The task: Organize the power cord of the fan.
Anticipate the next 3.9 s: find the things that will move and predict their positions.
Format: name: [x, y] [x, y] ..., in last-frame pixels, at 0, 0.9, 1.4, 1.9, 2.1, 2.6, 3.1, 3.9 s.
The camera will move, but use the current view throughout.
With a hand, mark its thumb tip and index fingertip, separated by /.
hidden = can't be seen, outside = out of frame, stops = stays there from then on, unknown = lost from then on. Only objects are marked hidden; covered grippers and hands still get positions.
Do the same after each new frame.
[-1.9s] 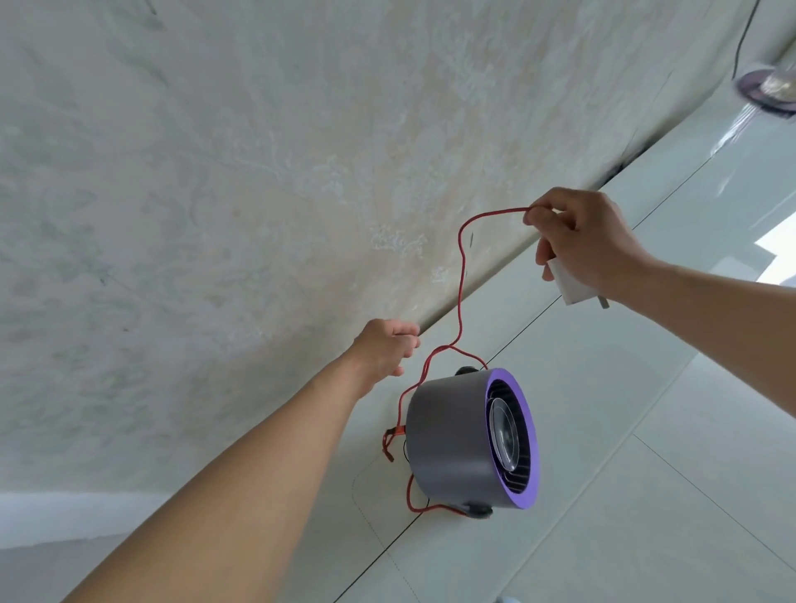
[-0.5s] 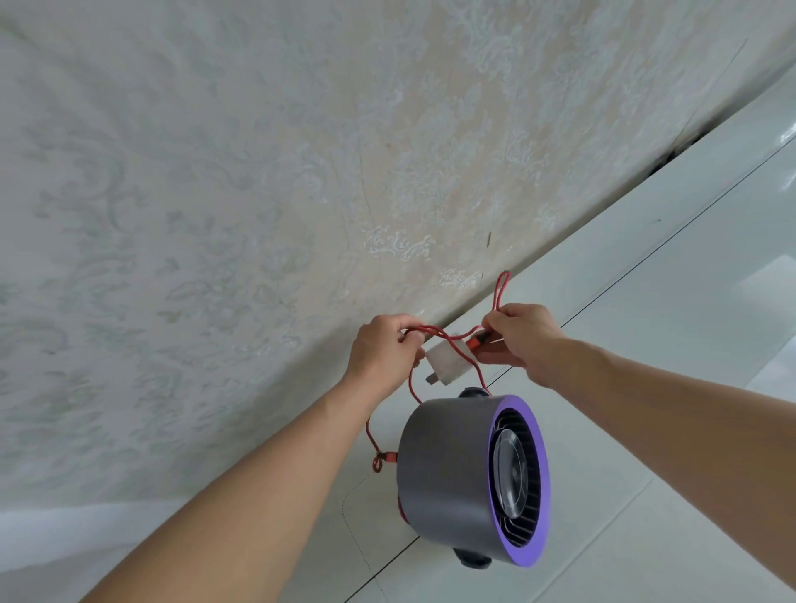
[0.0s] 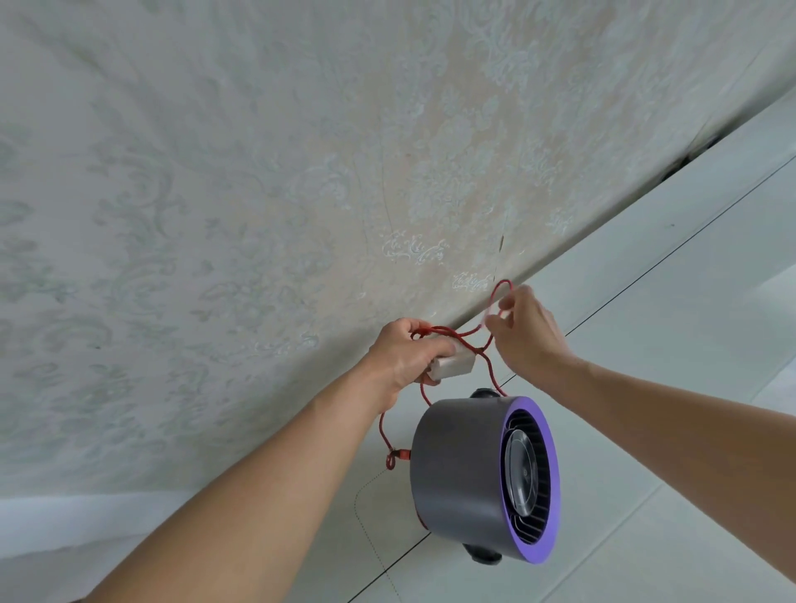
red power cord with white plug: [458, 338] [484, 377] [392, 334] [321, 352] [329, 360] [331, 405] [280, 499] outside
left hand: [455, 349]/[439, 333] [376, 357]/[389, 347] [320, 381]/[326, 401] [286, 408]/[303, 423] [318, 414]/[330, 440] [302, 431]/[311, 472] [253, 513]/[268, 555] outside
right hand: [501, 317]/[498, 316] [626, 166]/[615, 187] [615, 136]/[615, 153] [445, 216]/[447, 214] [430, 224]/[433, 222] [424, 236]/[427, 233] [323, 340]/[344, 322] unknown

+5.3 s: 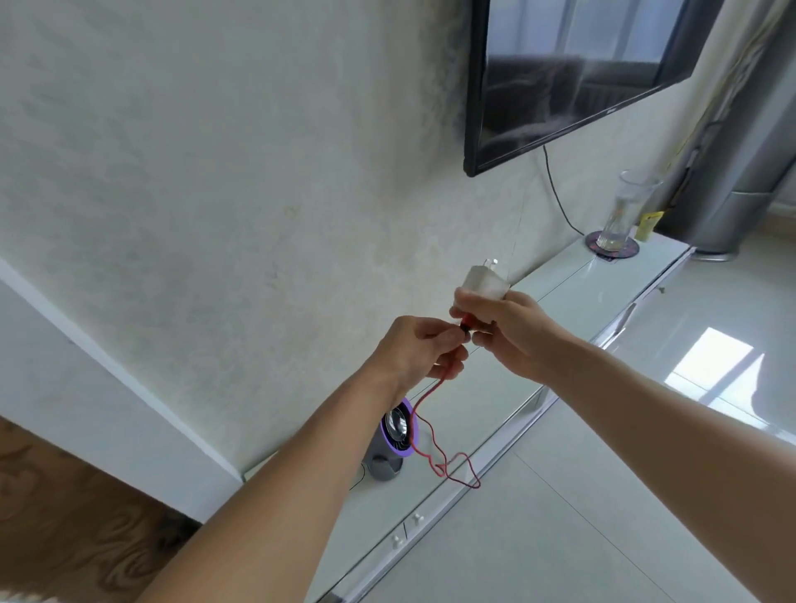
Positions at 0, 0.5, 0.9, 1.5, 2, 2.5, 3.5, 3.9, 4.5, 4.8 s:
red power cord with white plug: [423, 398] [465, 354] [450, 269] [390, 273] [384, 282] [388, 297] [336, 308] [348, 339] [399, 441] [396, 455]
left hand: [457, 334]/[465, 342] [484, 319]/[493, 321] [410, 279]/[409, 289] [346, 275]/[343, 282] [323, 294]/[321, 304] [368, 264]/[372, 269] [258, 329]/[258, 349] [245, 380]/[251, 397] [356, 398]/[361, 410] [375, 432]/[364, 461]
right hand: [453, 299]/[457, 307] [513, 203]/[518, 208] [529, 191]/[542, 193] [510, 230]/[531, 221] [523, 239]/[536, 224] [377, 264]/[381, 260] [415, 286]/[412, 269] [463, 298]/[462, 284] [368, 391]/[375, 396] [383, 402]/[382, 399]

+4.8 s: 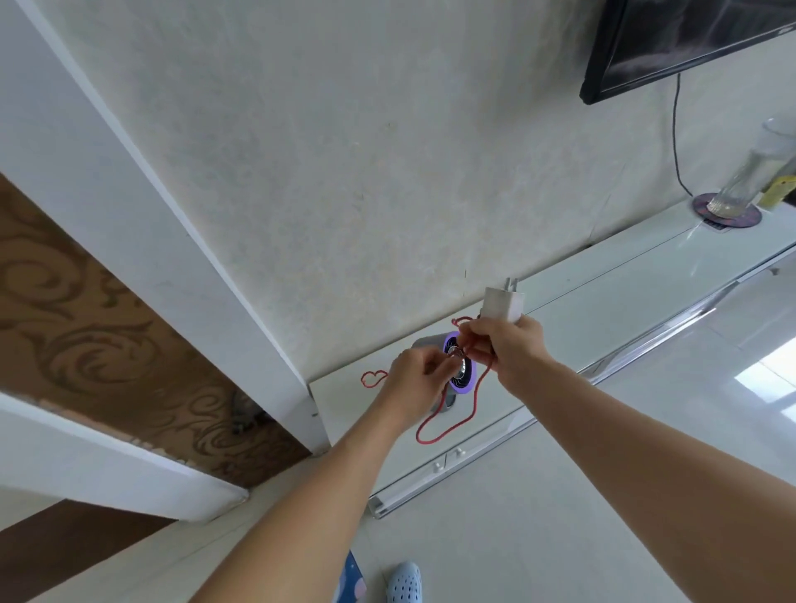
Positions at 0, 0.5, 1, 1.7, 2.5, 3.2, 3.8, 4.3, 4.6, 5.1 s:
red power cord with white plug: [478, 383] [483, 406] [488, 445] [393, 401] [374, 385] [383, 383] [397, 393] stops
left hand: [459, 358]/[446, 383] [408, 391]/[399, 428] [388, 445]/[378, 439] [394, 426]/[402, 413] [383, 398]/[387, 396] [386, 388]/[387, 386] [398, 396]/[401, 396] [402, 394]/[400, 403] [403, 396]/[402, 406] [408, 411]/[415, 407]
right hand: [469, 332]/[469, 329] [493, 359]/[503, 354] [481, 389]/[489, 385] [388, 406]/[389, 395] [398, 423]/[386, 397] [393, 422]/[396, 422] [400, 435]/[423, 420] [444, 450]/[439, 439] [447, 423]/[447, 429] [440, 425]/[425, 405]

